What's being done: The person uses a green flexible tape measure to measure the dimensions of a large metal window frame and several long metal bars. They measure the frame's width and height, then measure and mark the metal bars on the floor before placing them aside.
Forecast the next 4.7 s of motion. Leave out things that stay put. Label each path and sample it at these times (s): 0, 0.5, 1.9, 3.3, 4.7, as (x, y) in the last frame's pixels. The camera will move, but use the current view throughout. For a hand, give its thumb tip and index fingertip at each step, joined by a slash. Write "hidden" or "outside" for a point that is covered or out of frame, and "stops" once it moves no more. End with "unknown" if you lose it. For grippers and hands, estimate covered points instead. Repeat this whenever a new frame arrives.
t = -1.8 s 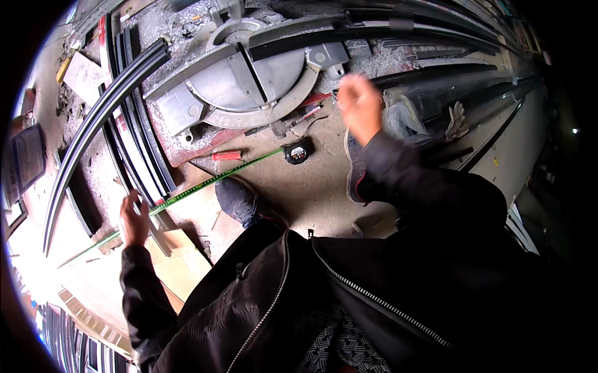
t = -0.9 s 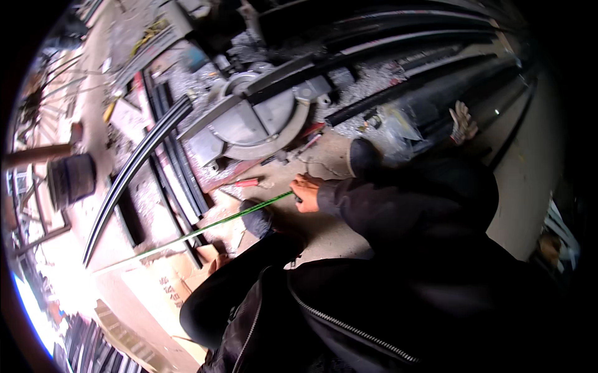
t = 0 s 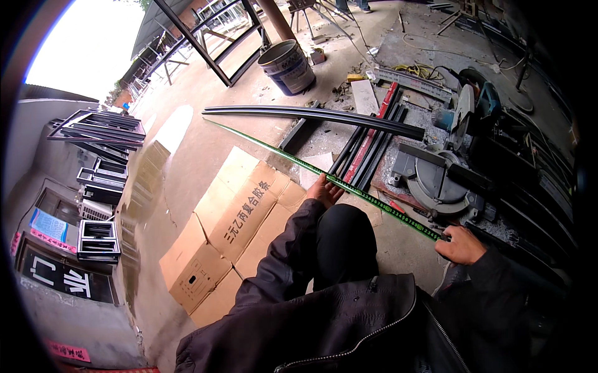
green tape measure with black case: (333, 180) (319, 182) (141, 119) (116, 121) (133, 99)
left hand: (321, 173)/(333, 175) (300, 171)/(306, 173) (183, 102)/(198, 102) (112, 112)/(122, 113) (141, 88)/(147, 89)
right hand: (439, 245)/(446, 248) (442, 247)/(449, 246) (246, 91)/(257, 101) (161, 75)/(166, 77) (158, 73)/(161, 74)

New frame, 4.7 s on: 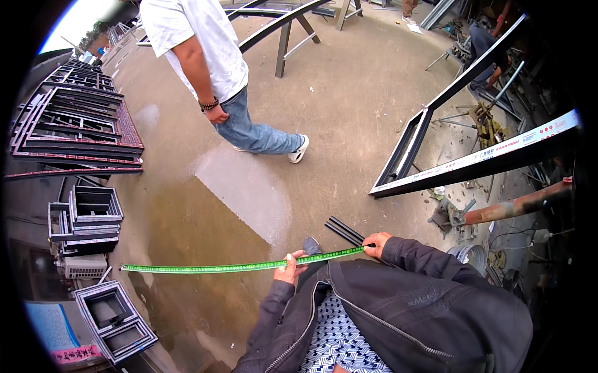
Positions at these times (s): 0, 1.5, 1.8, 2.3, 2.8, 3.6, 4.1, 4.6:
green tape measure with black case: (254, 267) (237, 60) (252, 42) (252, 43) (269, 44) (251, 43) (228, 48) (185, 50)
left hand: (290, 255)/(302, 252) (222, 115)/(225, 119) (206, 97)/(208, 101) (202, 76)/(204, 81) (210, 48)/(212, 48) (204, 53)/(206, 52) (195, 54)/(198, 56) (185, 49)/(188, 52)
right hand: (366, 251)/(365, 248) (286, 90)/(286, 92) (273, 80)/(272, 84) (261, 73)/(260, 75) (244, 79)/(242, 81) (225, 83)/(223, 84) (220, 78)/(218, 80) (199, 62)/(198, 63)

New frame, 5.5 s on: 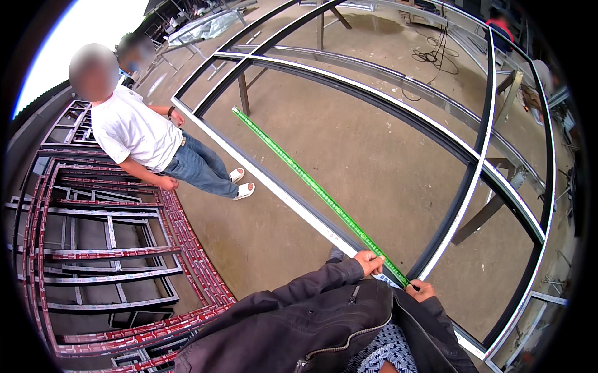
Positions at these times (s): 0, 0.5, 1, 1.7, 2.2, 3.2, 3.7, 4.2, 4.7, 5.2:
green tape measure with black case: (327, 199) (305, 156) (294, 188) (283, 185) (278, 186) (286, 190) (320, 226) (335, 239) (340, 245) (340, 248)
left hand: (383, 257)/(378, 269) (354, 225)/(351, 236) (284, 178)/(284, 184) (288, 188)/(288, 195) (283, 189)/(285, 194) (281, 188)/(280, 191) (265, 179)/(265, 183) (260, 173)/(260, 178) (258, 170)/(257, 176) (254, 168)/(254, 174)
right hand: (408, 287)/(406, 287) (367, 249)/(365, 253) (405, 287)/(407, 288) (382, 272)/(384, 273) (376, 269)/(380, 270) (374, 265)/(376, 267) (408, 298)/(412, 299) (413, 300)/(418, 301) stops

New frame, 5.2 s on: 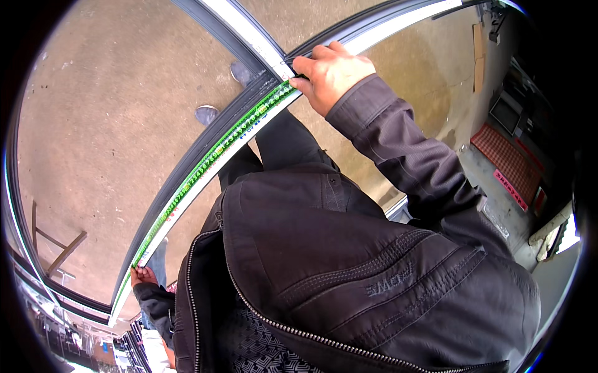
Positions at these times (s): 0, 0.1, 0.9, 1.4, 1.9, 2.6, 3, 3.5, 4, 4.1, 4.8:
green tape measure with black case: (192, 179) (192, 179) (194, 181) (195, 181) (195, 181) (188, 194) (145, 195) (44, 186) (21, 158) (22, 157) (20, 152)
left hand: (129, 267)/(135, 267) (129, 267)/(135, 267) (130, 269)/(134, 269) (130, 269)/(134, 268) (130, 269)/(135, 269) (133, 264)/(136, 263) (122, 259)/(126, 258) (51, 229)/(53, 225) (23, 201)/(23, 196) (23, 200)/(23, 195) (20, 198)/(20, 191)
right hand: (301, 79)/(307, 71) (301, 79)/(308, 71) (299, 82)/(308, 72) (297, 83)/(307, 74) (296, 82)/(310, 73) (302, 86)/(314, 78) (294, 14)/(315, 4) unknown

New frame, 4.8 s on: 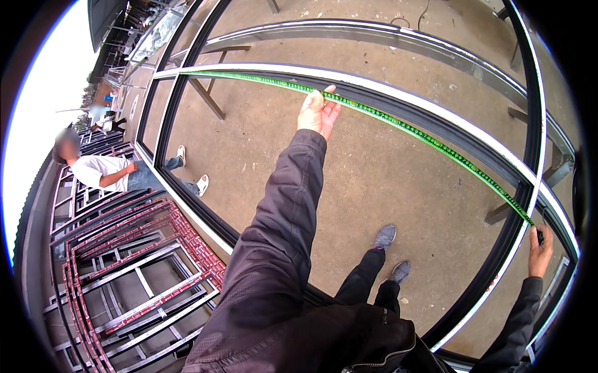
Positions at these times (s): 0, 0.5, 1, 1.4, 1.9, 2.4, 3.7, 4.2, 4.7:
green tape measure with black case: (378, 114) (383, 112) (383, 108) (385, 108) (429, 125) (444, 125) (446, 122) (442, 119) (437, 116)
left hand: (317, 91)/(322, 88) (318, 88)/(323, 85) (319, 85)/(322, 82) (315, 85)/(319, 81) (297, 83)/(301, 79) (290, 79)/(292, 76) (279, 77)/(280, 73) (277, 76)/(278, 73) (274, 78)/(273, 73)
right hand: (537, 230)/(540, 229) (538, 224)/(542, 223) (539, 218)/(543, 216) (536, 214)/(541, 211) (533, 206)/(538, 204) (534, 202)/(538, 199) (537, 203)/(540, 199) (535, 201)/(539, 199) (535, 199)/(538, 196)

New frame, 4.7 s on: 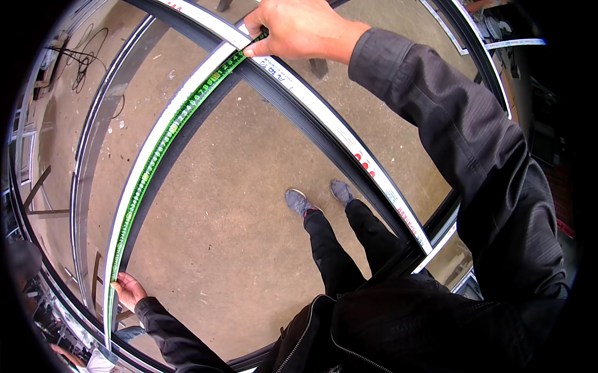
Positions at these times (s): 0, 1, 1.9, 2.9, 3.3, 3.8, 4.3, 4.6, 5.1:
green tape measure with black case: (151, 165) (176, 195) (249, 323) (357, 311) (368, 310) (337, 324) (317, 323) (474, 316) hidden
left hand: (118, 279)/(114, 277) (124, 302)/(123, 297) (188, 325)/(190, 320) (364, 323)/(371, 313) (383, 319)/(388, 308) (343, 333)/(350, 322) (337, 331)/(343, 320) outside unknown
right hand: (258, 49)/(262, 36) (329, 74)/(342, 56) (477, 195)/(482, 189) (492, 219)/(496, 213) (497, 214)/(501, 209) (492, 216)/(496, 211) (487, 220)/(491, 215) (532, 188)/(533, 184) unknown

